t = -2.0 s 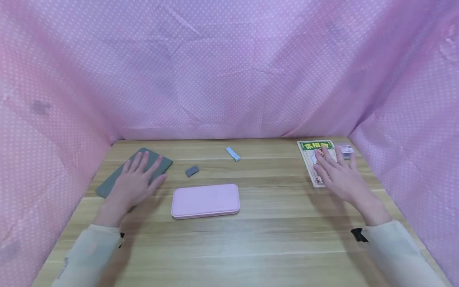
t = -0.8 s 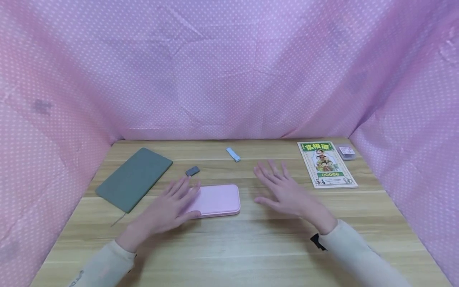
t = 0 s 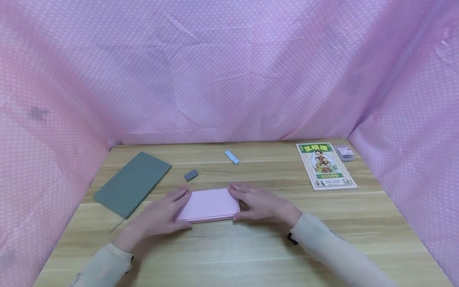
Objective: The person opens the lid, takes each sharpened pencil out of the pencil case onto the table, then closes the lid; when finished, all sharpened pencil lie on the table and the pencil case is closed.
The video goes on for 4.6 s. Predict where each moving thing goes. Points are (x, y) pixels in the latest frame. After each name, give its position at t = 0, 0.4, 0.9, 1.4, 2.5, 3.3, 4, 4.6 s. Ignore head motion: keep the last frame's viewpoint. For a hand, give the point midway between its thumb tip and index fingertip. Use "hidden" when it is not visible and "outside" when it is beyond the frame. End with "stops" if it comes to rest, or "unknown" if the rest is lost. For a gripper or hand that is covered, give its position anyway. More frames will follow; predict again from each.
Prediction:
pink pencil case: (207, 205) (205, 205) (204, 206) (205, 205) (206, 206) (203, 205) (204, 198) (204, 194)
left hand: (188, 209) (182, 209) (183, 209) (182, 210) (183, 210) (178, 202) (172, 197) (171, 195)
right hand: (229, 205) (224, 208) (226, 212) (224, 211) (225, 209) (224, 199) (227, 169) (234, 179)

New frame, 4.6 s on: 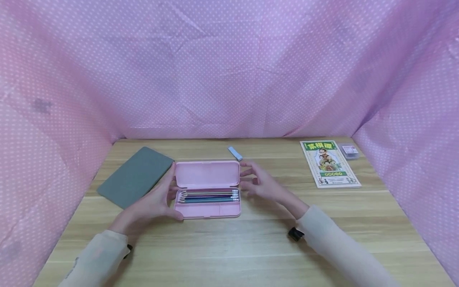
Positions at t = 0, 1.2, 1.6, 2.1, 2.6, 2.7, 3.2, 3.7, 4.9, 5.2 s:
right hand: (238, 176) (238, 188) (227, 191) (215, 195) (213, 196) (213, 196) (213, 196) (213, 202) (220, 203) (221, 203)

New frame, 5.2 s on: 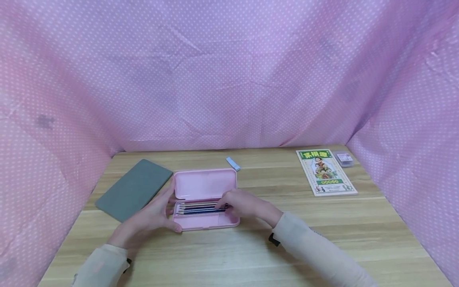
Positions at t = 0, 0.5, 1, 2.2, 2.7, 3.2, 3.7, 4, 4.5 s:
dark blue pencil: (207, 210) (216, 200) (257, 191) (266, 183) stops
right hand: (219, 212) (230, 204) (265, 194) (276, 186) (276, 185) (275, 185) (273, 177) (256, 173) (221, 206)

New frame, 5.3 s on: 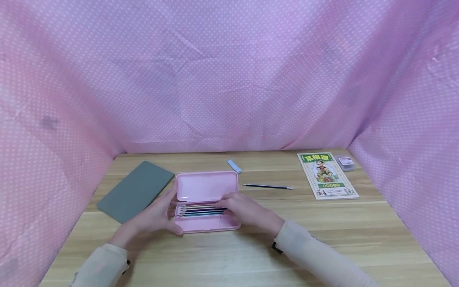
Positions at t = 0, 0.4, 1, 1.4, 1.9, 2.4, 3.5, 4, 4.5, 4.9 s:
dark blue pencil: hidden hidden (207, 211) (207, 213) (207, 212) (208, 213) (249, 198) (265, 193) stops
right hand: (217, 211) (217, 210) (218, 213) (218, 214) (218, 216) (220, 214) (261, 203) (277, 197) stops

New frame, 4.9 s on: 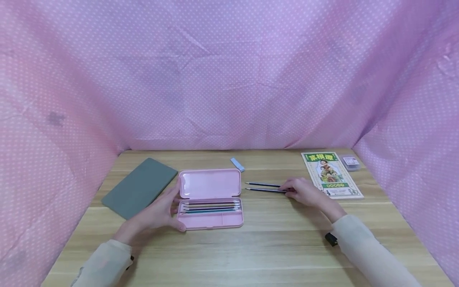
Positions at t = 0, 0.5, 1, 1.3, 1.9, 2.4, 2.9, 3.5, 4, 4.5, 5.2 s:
right hand: (282, 194) (281, 193) (281, 193) (281, 193) (278, 187) (245, 193) (224, 204) (220, 204) stops

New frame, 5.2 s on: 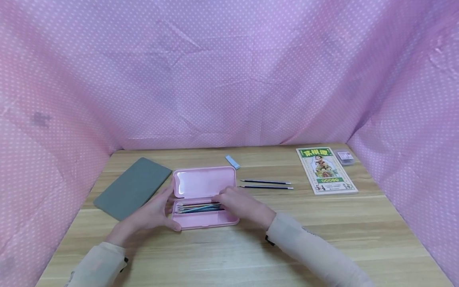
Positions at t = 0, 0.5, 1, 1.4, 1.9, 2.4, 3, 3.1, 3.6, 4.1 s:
teal pencil: hidden (204, 206) (204, 202) (204, 204) (204, 202) (226, 195) (265, 193) stops
right hand: (215, 205) (214, 204) (213, 203) (213, 204) (215, 204) (239, 200) (275, 196) stops

